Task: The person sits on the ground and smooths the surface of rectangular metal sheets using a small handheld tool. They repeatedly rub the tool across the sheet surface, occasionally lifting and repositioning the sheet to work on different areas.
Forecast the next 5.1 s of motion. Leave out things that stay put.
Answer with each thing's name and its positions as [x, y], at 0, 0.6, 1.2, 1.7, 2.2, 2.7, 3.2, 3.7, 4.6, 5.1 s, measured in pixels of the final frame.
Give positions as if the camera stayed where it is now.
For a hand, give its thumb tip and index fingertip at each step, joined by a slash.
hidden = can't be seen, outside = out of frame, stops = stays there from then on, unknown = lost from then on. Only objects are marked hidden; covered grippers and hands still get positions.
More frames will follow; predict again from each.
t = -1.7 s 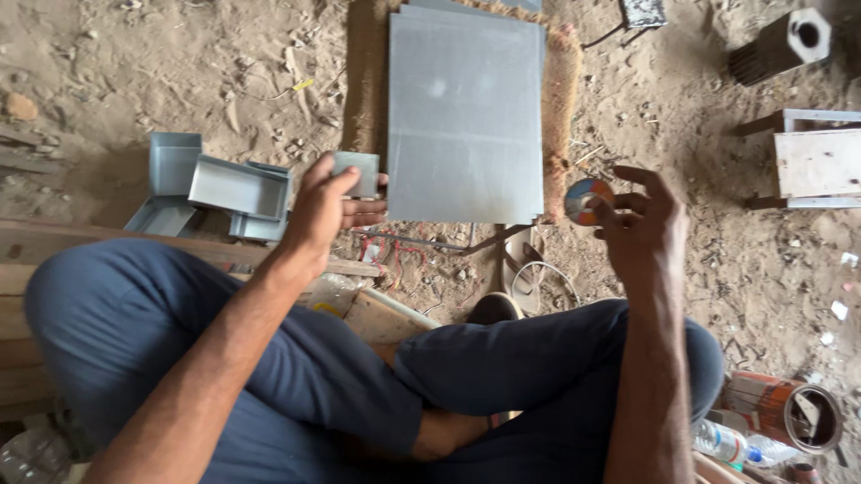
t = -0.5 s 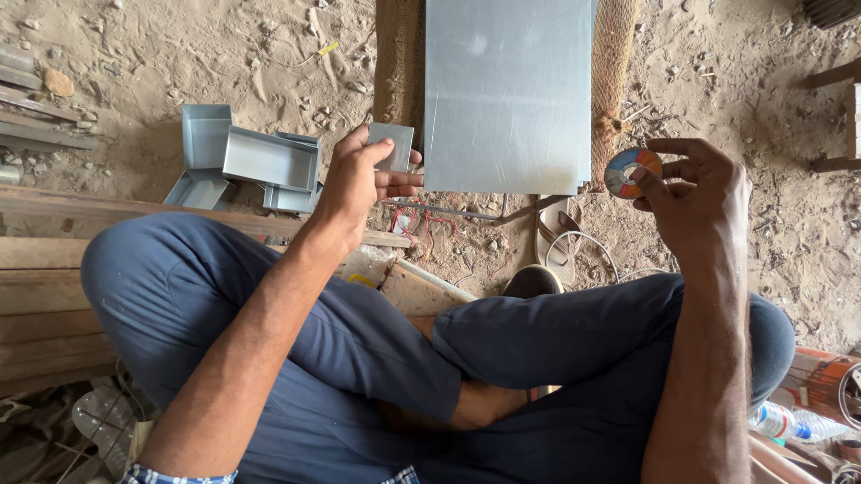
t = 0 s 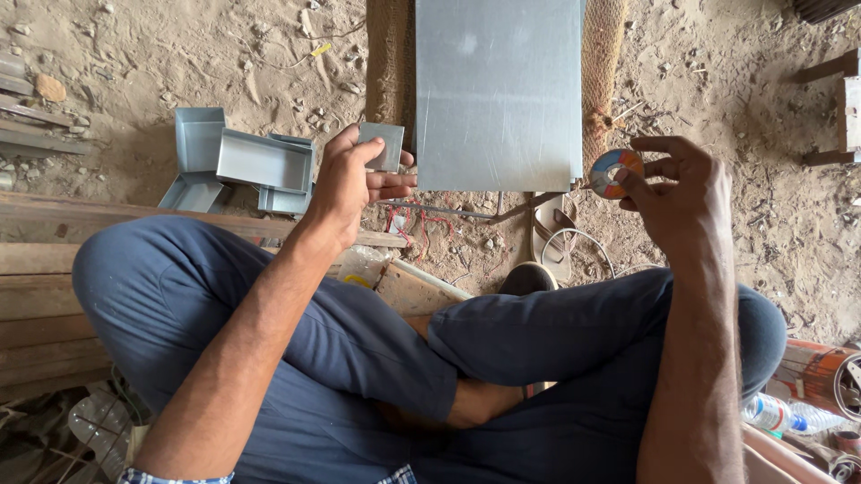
large rectangular metal sheet: [495, 91] [495, 91] [519, 70] [519, 76] [514, 83] [512, 94] [506, 107] [502, 104] [505, 93] [500, 96]
blue and orange abrasive disc: [616, 173] [591, 198] [599, 176] [587, 177] [586, 185] [562, 207] [561, 204] [551, 203] [557, 196] [554, 196]
left hand: [375, 140]/[394, 135] [375, 138]/[394, 133] [387, 131]/[403, 126] [387, 130]/[401, 125] [383, 136]/[398, 130] [379, 134]/[376, 144] [368, 130]/[380, 133] [363, 129]/[376, 130] [369, 133]/[383, 132] [370, 132]/[383, 132]
right hand: [622, 172]/[636, 141] [602, 198]/[602, 186] [611, 165]/[612, 153] [602, 173]/[604, 169] [608, 169]/[605, 159] [580, 207]/[578, 193] [586, 201]/[583, 188] [577, 200]/[577, 192] [581, 194]/[583, 185] [581, 193]/[582, 185]

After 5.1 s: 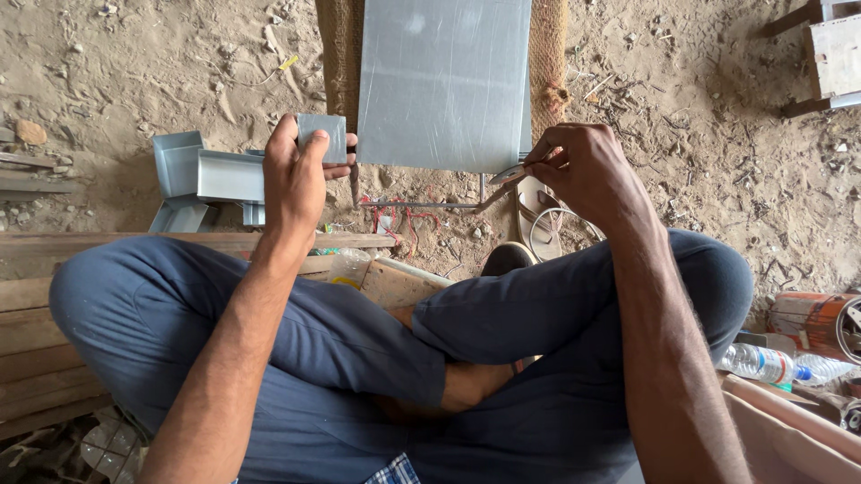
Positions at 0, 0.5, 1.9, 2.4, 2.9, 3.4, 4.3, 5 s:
large rectangular metal sheet: [441, 81] [442, 82] [449, 68] [463, 70] [444, 71] [433, 90] stops
small square metal plate: [321, 138] [320, 140] [332, 144] [347, 153] [360, 155] [377, 164] [411, 190] [396, 172]
blue and orange abrasive disc: [510, 173] [515, 174] [576, 101] [535, 129] [486, 167] [499, 127] [473, 134] [473, 134]
left hand: [318, 130]/[332, 129] [316, 131]/[333, 129] [326, 142]/[343, 122] [341, 149]/[361, 136] [349, 153]/[371, 147] [374, 160]/[375, 170] [379, 184]/[379, 183] [351, 154]/[356, 163]
right hand: [535, 167]/[536, 159] [538, 166]/[539, 159] [597, 115]/[589, 114] [553, 138]/[559, 141] [507, 172]/[526, 125] [512, 126]/[521, 123] [419, 219]/[422, 176] [395, 225]/[398, 160]

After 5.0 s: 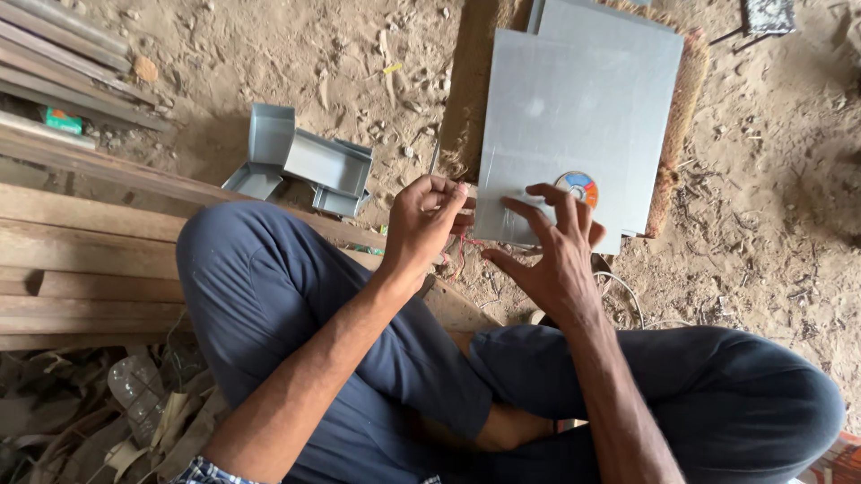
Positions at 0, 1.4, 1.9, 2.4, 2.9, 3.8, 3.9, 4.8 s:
small square metal plate: [500, 218] [492, 225] [492, 227] [485, 232] stops
blue and orange abrasive disc: [576, 192] [570, 199] [577, 224] [544, 223] [525, 218] [541, 286] [542, 256] [525, 224]
left hand: [464, 188]/[462, 197] [493, 210]/[474, 231] [495, 224]/[490, 222] [487, 231]/[483, 223] [487, 232]/[477, 229] [490, 229]/[484, 223] [488, 230]/[481, 227] [486, 228]/[477, 224]
right hand: [482, 267]/[506, 207] [584, 200]/[600, 185] [578, 217]/[602, 208] [539, 215]/[549, 201] [522, 206]/[525, 194] [532, 280]/[537, 291] [537, 255]/[537, 270] [514, 215]/[518, 241]

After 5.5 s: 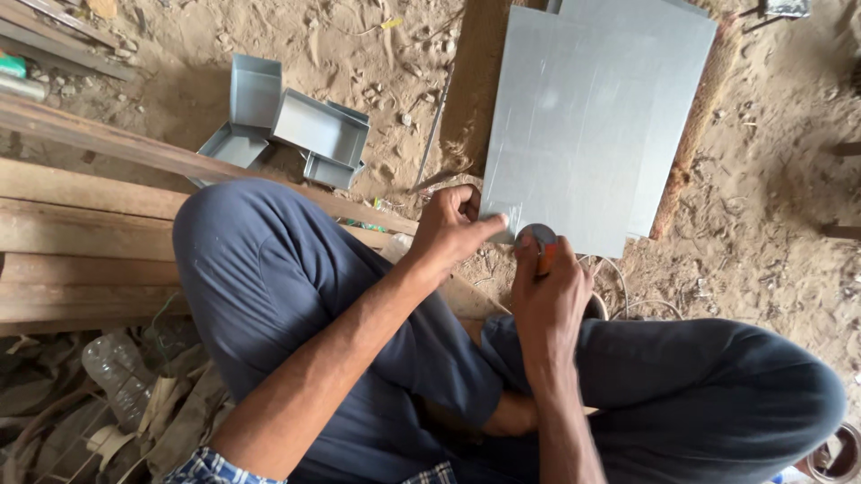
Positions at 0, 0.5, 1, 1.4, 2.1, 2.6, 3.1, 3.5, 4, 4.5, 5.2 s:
large rectangular metal sheet: [568, 132] [568, 132] [568, 132] [568, 132] [568, 132] [568, 132] [565, 131] [553, 134] [568, 157] [570, 174] [564, 159]
small square metal plate: [499, 222] [498, 220] [502, 222] [502, 220] [502, 226] [501, 221] [499, 219] [449, 188] [460, 184] [466, 188] [461, 178]
blue and orange abrasive disc: [537, 247] [546, 212] [542, 252] [542, 241] [548, 211] [548, 213] [587, 174] [586, 244] [575, 268] [584, 235] [497, 161]
left hand: [501, 217]/[490, 212] [502, 224]/[492, 219] [502, 214]/[491, 206] [508, 217]/[498, 213] [506, 225]/[498, 218] [505, 220]/[497, 212] [499, 217]/[489, 214] [457, 179]/[432, 151] [466, 187]/[457, 156] [472, 193]/[465, 159] [469, 181]/[456, 163]
right hand: [530, 221]/[532, 252] [534, 216]/[538, 239] [534, 232]/[536, 244] [537, 230]/[542, 244] [537, 211]/[540, 232] [538, 208]/[543, 230] [576, 178]/[579, 189] [582, 243]/[614, 207] [574, 269]/[596, 248] [588, 239]/[584, 238] [493, 166]/[502, 171]

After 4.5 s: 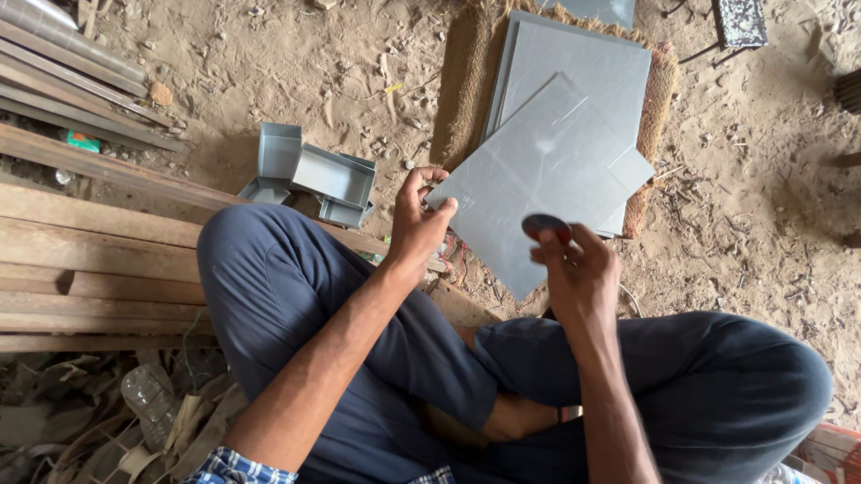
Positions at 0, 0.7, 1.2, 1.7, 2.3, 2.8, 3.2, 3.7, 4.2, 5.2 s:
large rectangular metal sheet: [538, 184] [526, 170] [522, 170] [530, 173] [542, 173] [549, 182] [549, 197] [529, 180] [521, 192] [540, 165]
small square metal plate: [447, 200] [442, 192] [438, 192] [439, 193] [447, 186] [450, 194] [450, 197] [414, 212] [420, 198] [472, 222]
blue and orange abrasive disc: [545, 229] [468, 174] [465, 174] [463, 171] [473, 170] [481, 186] [550, 164] [545, 238] [566, 253] [484, 308]
left hand: [452, 204]/[444, 176] [449, 193]/[437, 181] [446, 192]/[435, 181] [449, 195]/[437, 184] [453, 193]/[442, 182] [454, 196]/[445, 183] [450, 197]/[440, 189] [413, 210]/[413, 196] [428, 200]/[427, 187] [473, 223]/[466, 222]
right hand: [547, 230]/[547, 233] [463, 177]/[472, 181] [460, 180]/[464, 181] [459, 178]/[463, 178] [466, 179]/[473, 184] [468, 183]/[471, 181] [532, 175]/[540, 178] [550, 249]/[580, 209] [575, 264]/[590, 238] [490, 307]/[499, 311]

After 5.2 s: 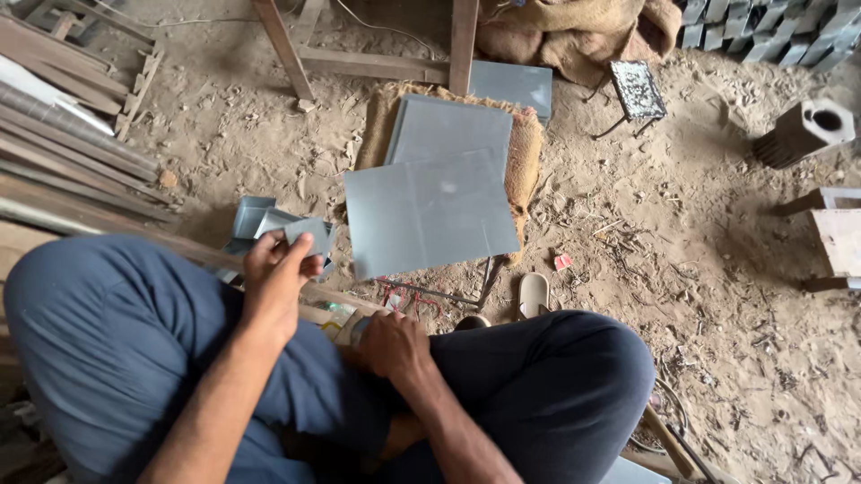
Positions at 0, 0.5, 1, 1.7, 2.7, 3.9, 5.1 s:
small square metal plate: [308, 238] [308, 234] [319, 237] [329, 234] stops
blue and orange abrasive disc: [361, 332] [352, 343] [391, 248] [393, 204] [385, 194] stops
left hand: [308, 239]/[304, 239] [313, 241]/[308, 237] [311, 240]/[310, 232] [324, 241]/[307, 222] [306, 216]/[305, 218] [301, 215]/[312, 221] [304, 217]/[314, 221]
right hand: [365, 330]/[380, 336] [352, 352]/[364, 347] [392, 249]/[395, 248] [363, 216]/[364, 187] [333, 258]/[333, 217] stops

